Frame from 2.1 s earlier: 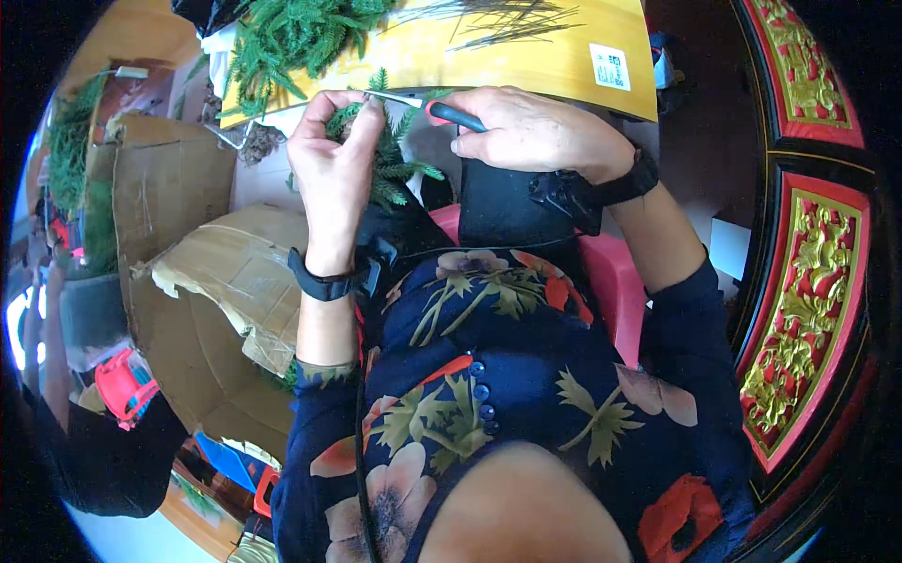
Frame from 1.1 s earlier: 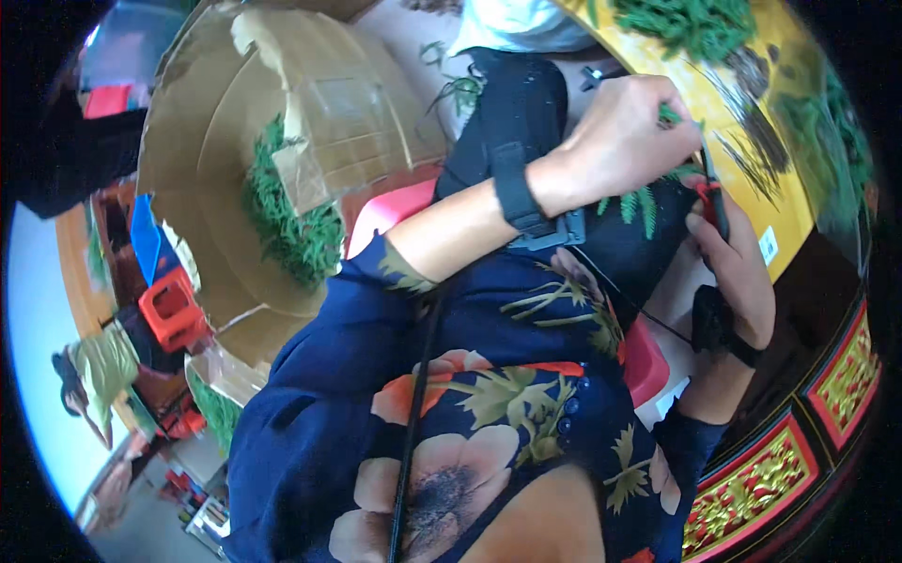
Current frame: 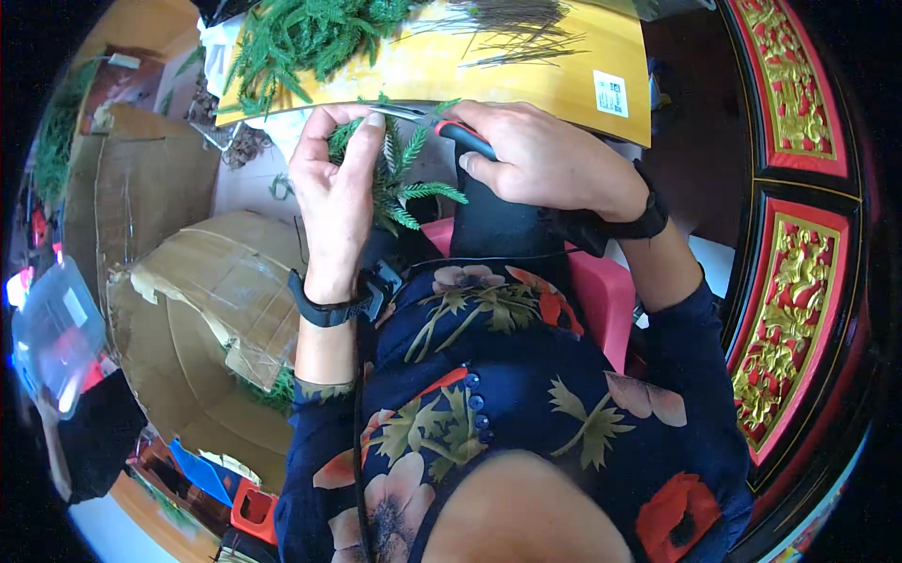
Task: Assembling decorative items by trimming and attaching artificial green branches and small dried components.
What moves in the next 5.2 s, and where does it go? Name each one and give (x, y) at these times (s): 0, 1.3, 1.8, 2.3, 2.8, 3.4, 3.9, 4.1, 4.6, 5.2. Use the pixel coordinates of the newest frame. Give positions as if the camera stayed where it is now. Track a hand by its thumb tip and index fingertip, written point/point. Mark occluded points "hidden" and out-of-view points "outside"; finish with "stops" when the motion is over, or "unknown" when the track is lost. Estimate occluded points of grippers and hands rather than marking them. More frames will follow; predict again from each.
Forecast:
red and black needle-nose pliers: (443, 127) (458, 117) (460, 123) (465, 113) (537, 81) (613, 89) (603, 68) (608, 71) (615, 73) (623, 78)
green sprig with pine cone attached: (393, 166) (394, 171) (388, 187) (411, 142) (420, 58) hidden hidden hidden hidden hidden
left hand: (372, 119)/(371, 119) (375, 124)/(386, 119) (369, 130)/(393, 124) (409, 125)/(403, 110) (421, 48)/(419, 28) unknown
right hand: (475, 156)/(456, 125) (481, 141)/(477, 116) (476, 141)/(471, 119) (483, 137)/(483, 111) (524, 118)/(532, 82) (599, 103)/(629, 90) (583, 83)/(621, 66) (588, 78)/(627, 59) (590, 71)/(612, 55) (603, 62)/(582, 60)

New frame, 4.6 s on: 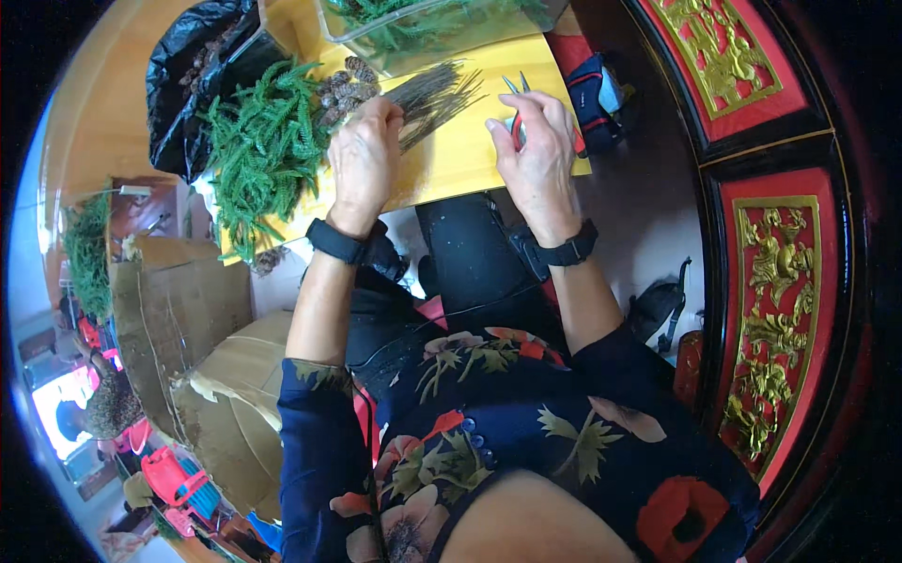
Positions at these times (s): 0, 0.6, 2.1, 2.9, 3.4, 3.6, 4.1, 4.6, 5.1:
left hand: (399, 121)/(395, 122) (367, 104)/(371, 98) (360, 200)/(355, 170) (360, 201)/(343, 177) (365, 202)/(337, 169) (368, 203)/(348, 170) (368, 205)/(338, 172) (371, 208)/(336, 174) (384, 211)/(349, 174)
right hand: (498, 123)/(511, 96) (503, 110)/(485, 116) (417, 198)/(416, 188) (413, 207)/(413, 199) (411, 213)/(412, 203) (411, 208)/(413, 198) (411, 211)/(410, 200) (408, 216)/(407, 205) (411, 208)/(415, 200)

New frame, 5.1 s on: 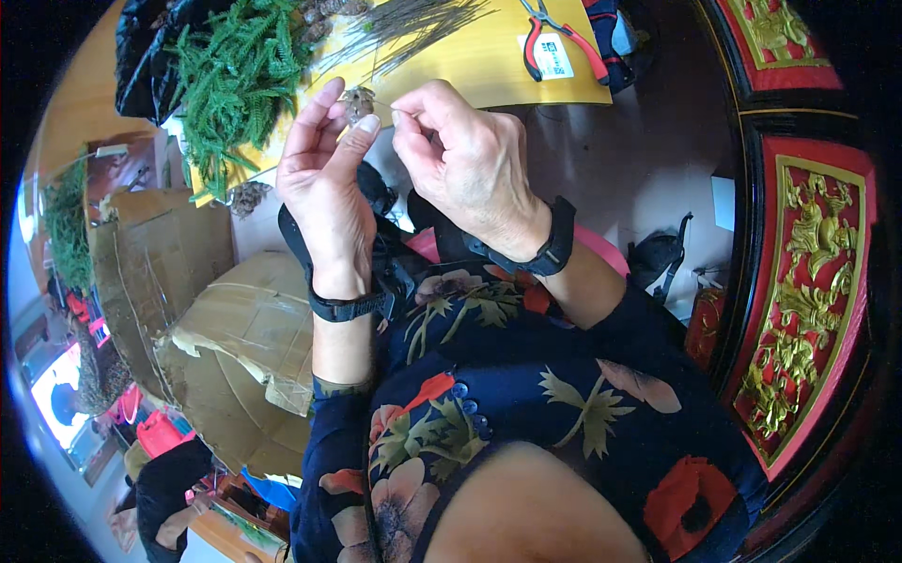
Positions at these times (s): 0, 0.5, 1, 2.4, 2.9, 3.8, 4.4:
small brown pine cone: (358, 104) (370, 120) (348, 134) (351, 165) (353, 154) (368, 139) (360, 143)
thin piece of wire: (378, 103) (361, 107) (334, 122) (330, 148) (345, 124) (385, 98) (382, 114)
left hand: (373, 125)/(333, 85) (339, 120)/(348, 96) (312, 138)/(321, 115) (321, 153)/(336, 141) (335, 147)/(331, 118) (364, 118)/(381, 132) (350, 127)/(387, 143)
right hand: (406, 121)/(412, 110) (397, 127)/(404, 120) (383, 131)/(385, 122) (392, 129)/(388, 119) (362, 132)/(353, 124) (396, 110)/(400, 110) (399, 112)/(379, 103)

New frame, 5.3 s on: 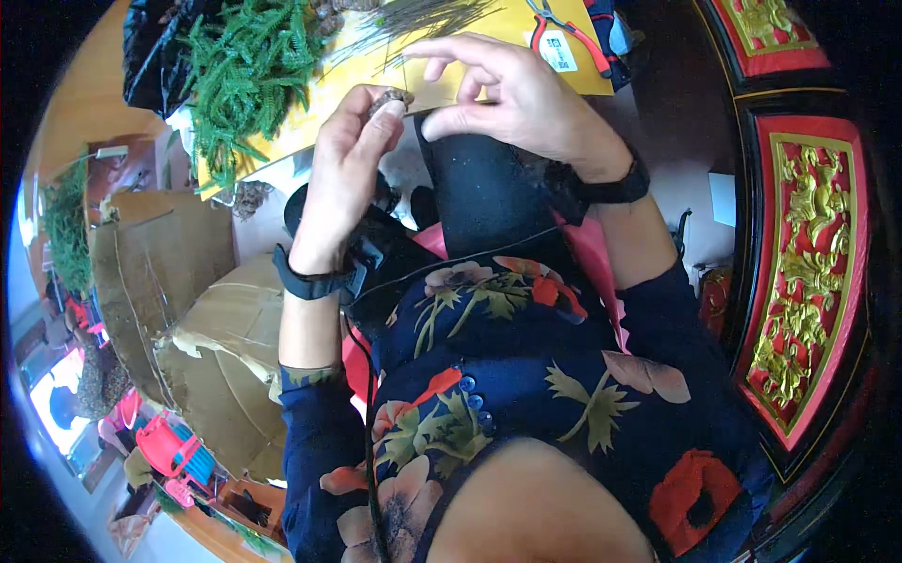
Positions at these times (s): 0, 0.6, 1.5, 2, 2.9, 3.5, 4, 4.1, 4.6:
small brown pine cone: (392, 103) (398, 130) (427, 86) (434, 98) (434, 103) (433, 110) (430, 120) stops
thin piece of wire: (404, 77) (415, 109) (441, 66) (444, 67) (443, 71) (441, 80) (437, 85) stops
green artificial fir sprig: hidden hidden hidden hidden hidden (264, 6) outside (218, 5) (172, 14)
left hand: (399, 102)/(405, 103) (375, 116)/(420, 133) (435, 93)/(420, 87) (278, 73)/(275, 70) (172, 104)/(170, 106) (240, 15)/(231, 17) (198, 27)/(209, 8) (187, 37)/(198, 15) (154, 58)/(152, 51)
right hand: (439, 113)/(427, 79) (425, 127)/(406, 115) (452, 72)/(441, 75) (454, 80)/(446, 84) (455, 84)/(446, 88) (452, 90)/(446, 95) (447, 98)/(443, 103) stops

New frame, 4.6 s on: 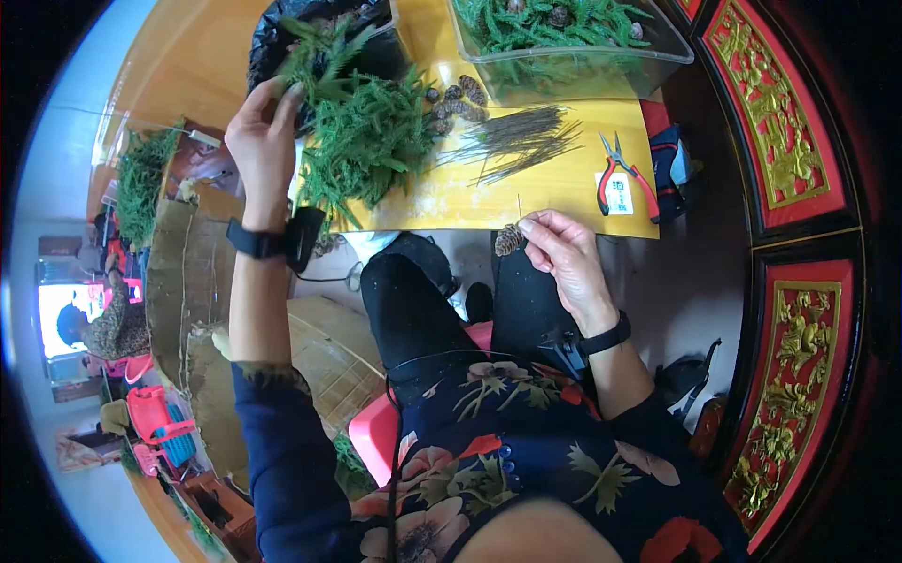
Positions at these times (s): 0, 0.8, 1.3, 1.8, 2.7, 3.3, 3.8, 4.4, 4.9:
small brown pine cone: (509, 239) (521, 257) (499, 263) (496, 271) (498, 251) (495, 248) (491, 266) (487, 268) (455, 281)
thin piece of wire: (520, 211) (532, 226) hidden hidden hidden hidden hidden (484, 229) hidden
green artificial fir sprig: (321, 59) (470, 182) (486, 220) (478, 246) (497, 257) (494, 256) (501, 252) (491, 276) (457, 309)
left hand: (298, 94)/(297, 85) (443, 211)/(448, 198) (470, 221)/(459, 183) (479, 225)/(484, 212) (482, 231)/(489, 227) (465, 220)/(479, 232) (481, 242)/(483, 234) (480, 250)/(482, 237) (449, 256)/(461, 250)
right hand: (526, 226)/(521, 227) (542, 233)/(534, 231) (515, 244)/(513, 243) (509, 253)/(513, 249) (513, 241)/(521, 234) (500, 258)/(507, 207) (495, 257)/(517, 199) (506, 241)/(496, 229) (485, 245)/(471, 238)

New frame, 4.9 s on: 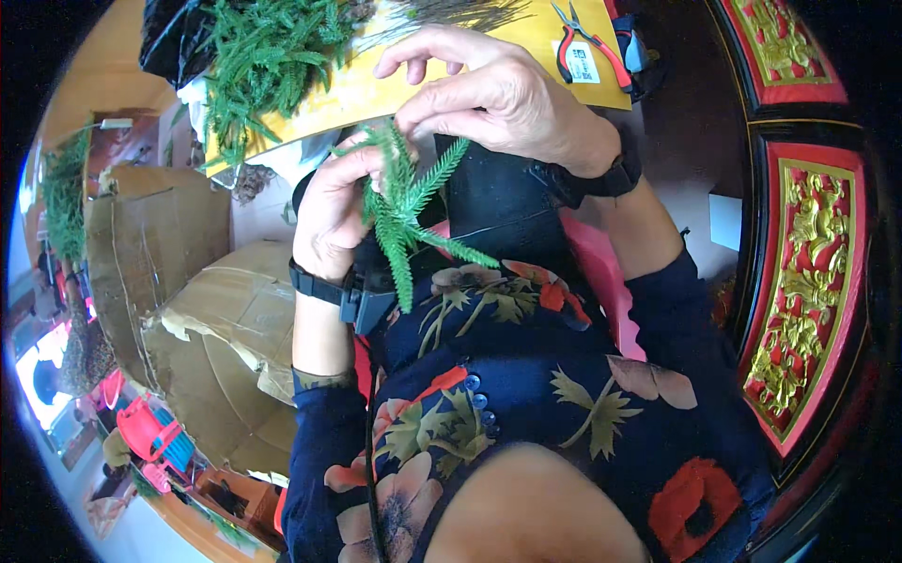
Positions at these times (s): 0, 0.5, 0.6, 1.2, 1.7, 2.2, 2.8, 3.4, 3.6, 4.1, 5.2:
red and black needle-nose pliers: (581, 37) (581, 37) (581, 37) (581, 37) (581, 37) (581, 37) (580, 38) (572, 26) (489, 92) (475, 128) (444, 120)
green artificial fir sprig: (402, 208) (381, 215) (380, 214) (395, 208) (405, 192) (387, 215) (409, 165) (414, 171) (413, 171) (407, 201) (385, 237)
left hand: (382, 146)/(396, 137) (364, 152)/(394, 132) (363, 151)/(395, 131) (386, 149)/(400, 143) (396, 147)/(399, 136) (370, 150)/(393, 150) (397, 123)/(394, 125) (415, 127)/(404, 125) (405, 123)/(395, 121) (379, 129)/(385, 128) (349, 156)/(374, 178)
right hand: (425, 122)/(406, 113) (407, 127)/(393, 114) (409, 125)/(395, 115) (422, 135)/(421, 121) (432, 138)/(413, 110) (425, 151)/(413, 131) (535, 50)/(578, 18) (559, 46)/(570, 37) (489, 113)/(492, 91) (487, 142)/(470, 114) (470, 126)/(423, 107)

